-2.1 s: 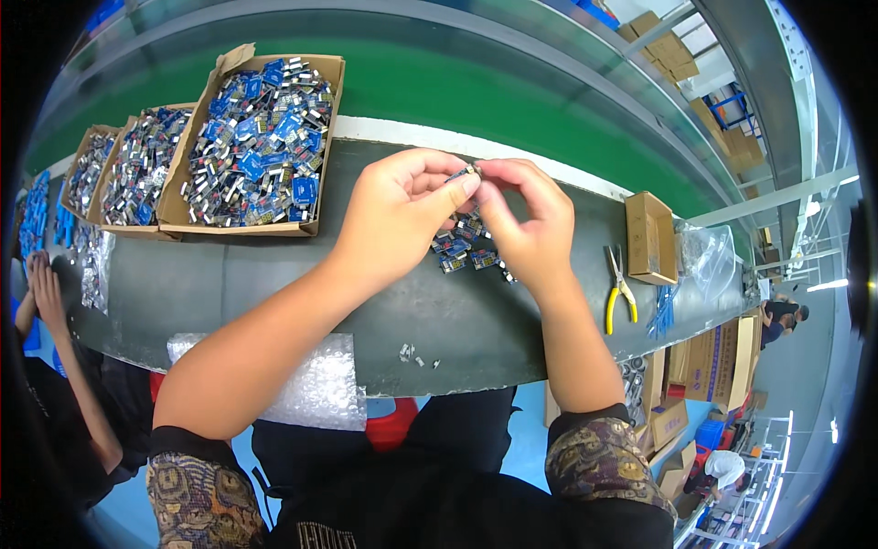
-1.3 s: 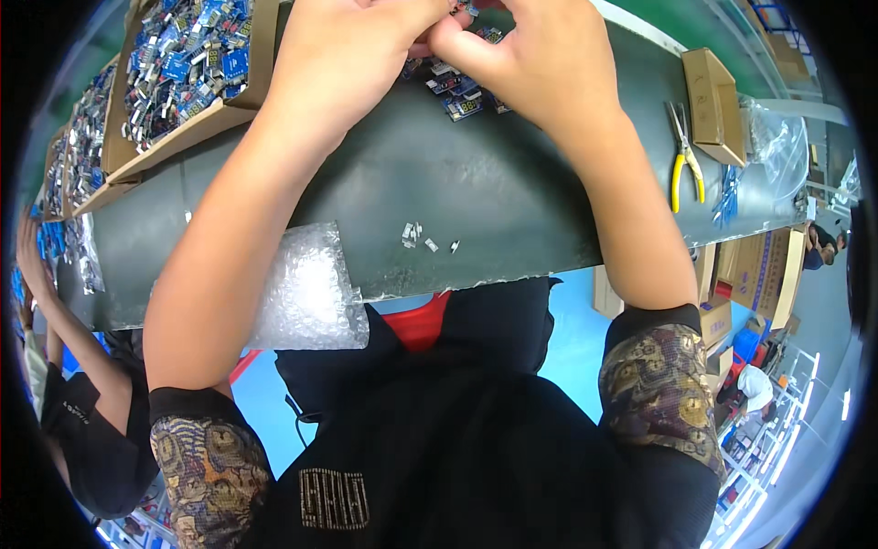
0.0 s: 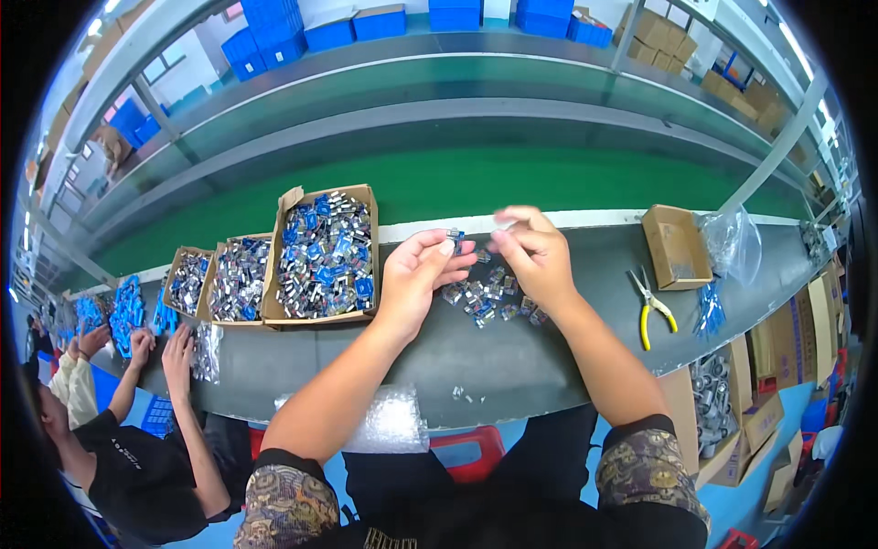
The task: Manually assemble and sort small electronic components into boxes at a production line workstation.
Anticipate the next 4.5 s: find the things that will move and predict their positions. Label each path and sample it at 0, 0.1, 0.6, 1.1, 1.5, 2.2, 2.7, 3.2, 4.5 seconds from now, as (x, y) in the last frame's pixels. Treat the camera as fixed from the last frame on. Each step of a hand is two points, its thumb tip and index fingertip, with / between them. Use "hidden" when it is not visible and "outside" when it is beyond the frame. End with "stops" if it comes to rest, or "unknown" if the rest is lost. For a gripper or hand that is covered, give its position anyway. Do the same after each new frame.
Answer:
small blue circuit board: (456, 239) (455, 238) (495, 228) hidden hidden hidden hidden hidden hidden
small blue circuit board: hidden hidden hidden hidden hidden hidden hidden (456, 281) (465, 249)
left hand: (444, 242)/(449, 236) (443, 240)/(447, 234) (470, 238)/(479, 238) (422, 237)/(437, 236) (446, 210)/(457, 221) (453, 218)/(464, 226) (438, 227)/(452, 230) (453, 290)/(439, 275) (467, 256)/(472, 243)
right hand: (494, 238)/(494, 238) (490, 235)/(485, 224) (509, 229)/(507, 231) (338, 263)/(343, 258) (481, 393)/(476, 348) (480, 353)/(481, 344) (476, 279)/(471, 266) (479, 297)/(478, 287) (482, 244)/(480, 242)

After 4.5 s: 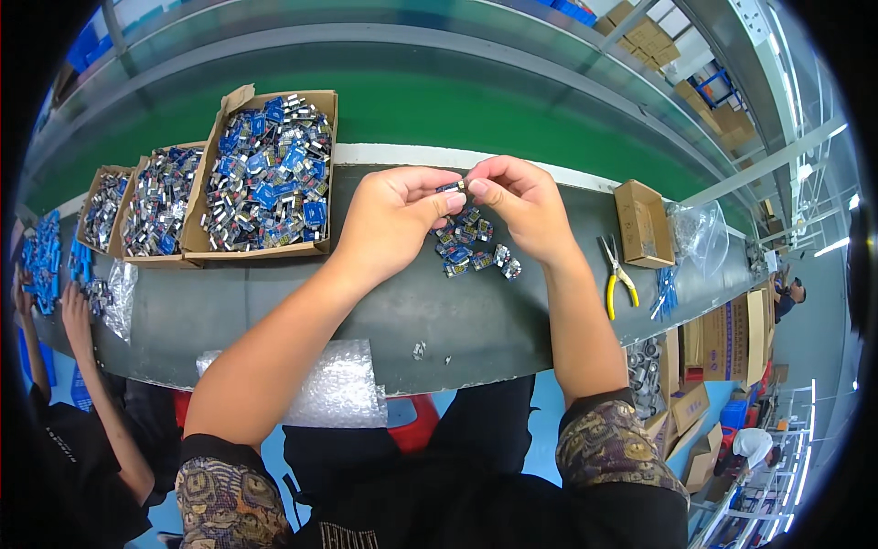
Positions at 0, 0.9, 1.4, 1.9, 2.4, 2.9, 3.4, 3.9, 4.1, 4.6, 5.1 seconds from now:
small blue circuit board: (451, 187) (444, 176) (455, 183) (442, 190) (449, 184) (380, 246) hidden hidden hidden hidden hidden
left hand: (455, 195)/(459, 181) (445, 179)/(444, 174) (449, 185)/(455, 188) (443, 193)/(446, 199) (440, 181)/(448, 186) (449, 176)/(459, 192) (450, 153)/(454, 159) (445, 166)/(451, 173) (437, 163)/(445, 178) (439, 167)/(454, 182) (434, 170)/(446, 180)
right hand: (475, 184)/(470, 181) (442, 203)/(454, 171) (452, 208)/(464, 175) (443, 215)/(452, 188) (449, 203)/(458, 171) (379, 255)/(388, 212) (433, 304)/(435, 288) (464, 341)/(461, 330) (471, 238)/(473, 230) (455, 175)/(456, 162) outside

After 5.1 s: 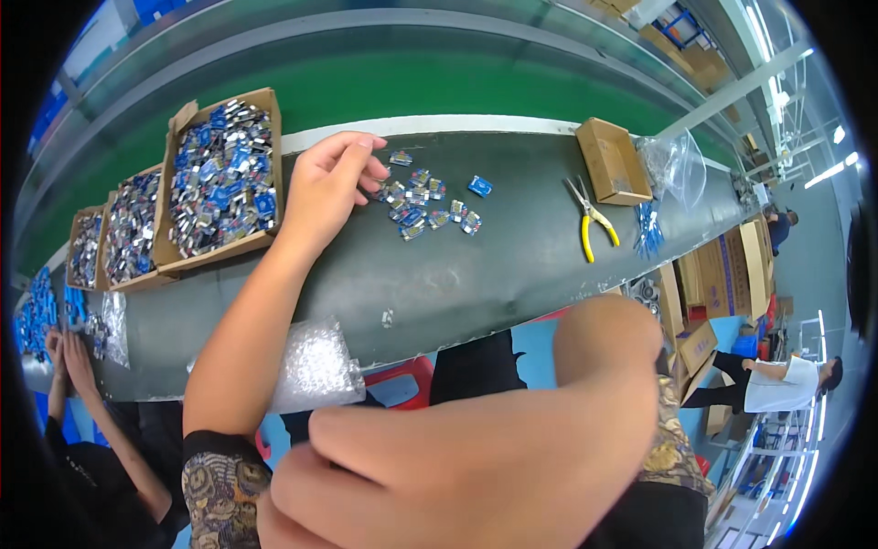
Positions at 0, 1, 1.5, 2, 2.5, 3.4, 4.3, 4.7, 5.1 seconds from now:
small blue circuit board: hidden hidden hidden (420, 166) (399, 152) (386, 151) (379, 159) (386, 155) (429, 139)
left hand: (362, 140)/(379, 147) (405, 209)/(391, 221) (399, 231)/(394, 227) (408, 149)/(424, 165) (388, 133)/(398, 132) (394, 161)/(389, 153) (392, 165)/(393, 158) (399, 162)/(399, 152) (423, 151)/(415, 154)
right hand: outside (512, 459)/(528, 457) (498, 172)/(501, 157) (418, 178)/(430, 157) (409, 237)/(404, 227) (403, 134)/(401, 134) (404, 150)/(400, 154) (410, 146)/(404, 146) (454, 137)/(450, 135)

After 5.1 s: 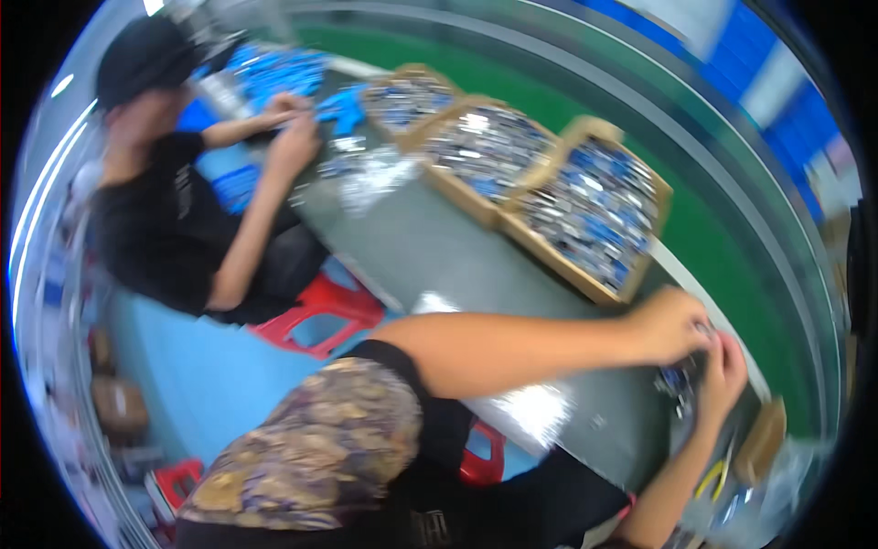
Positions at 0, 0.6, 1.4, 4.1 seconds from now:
left hand: (705, 340)/(695, 334) (698, 325)/(687, 325) (681, 329)/(675, 320) (703, 329)/(697, 319)
right hand: (714, 339)/(711, 334) (699, 337)/(711, 319) (687, 341)/(698, 322) unknown

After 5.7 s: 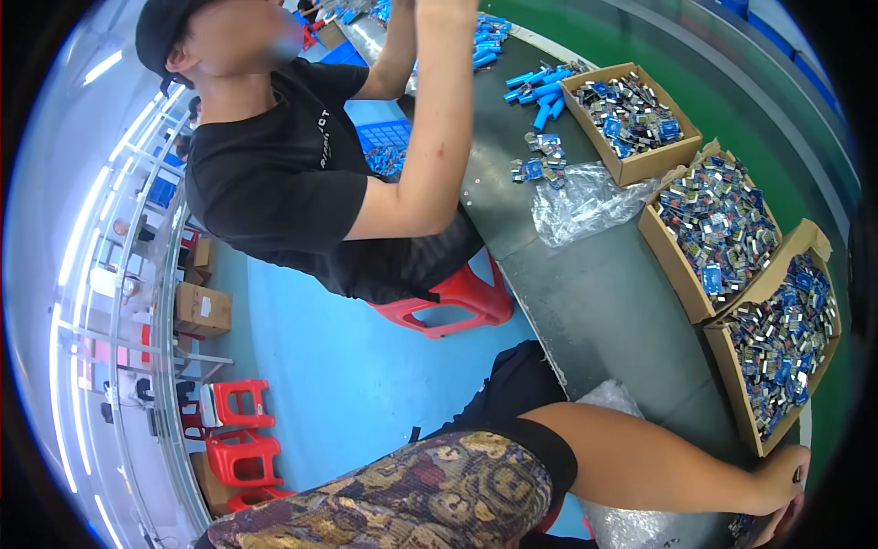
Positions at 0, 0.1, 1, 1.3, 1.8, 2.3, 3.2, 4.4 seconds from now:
small blue circuit board: hidden hidden (786, 495) (785, 500) hidden (788, 386) hidden hidden
small blue circuit board: hidden hidden hidden hidden hidden hidden (784, 465) (803, 460)

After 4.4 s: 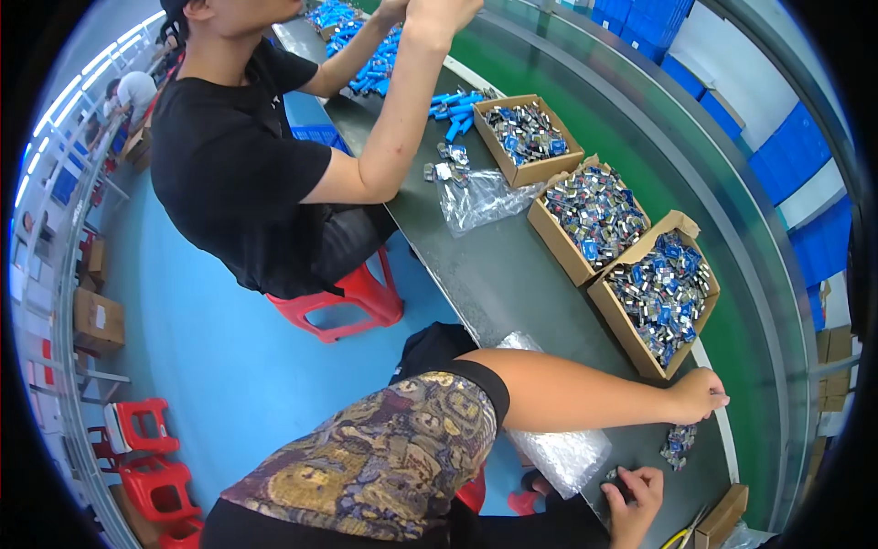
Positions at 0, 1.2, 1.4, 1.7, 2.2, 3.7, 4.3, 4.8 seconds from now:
small blue circuit board: (716, 393) (735, 388) (731, 394) (727, 394) (728, 388) (723, 406) stops
left hand: (726, 402)/(717, 408) (734, 391)/(735, 386) (734, 394)/(734, 389) (727, 393)/(729, 388) (728, 392)/(726, 390) (721, 412)/(719, 407) stops
right hand: (613, 487)/(629, 471) (736, 418)/(748, 403) (733, 418)/(744, 406) (731, 412)/(737, 403) (729, 403)/(733, 398) (731, 417)/(729, 410) stops

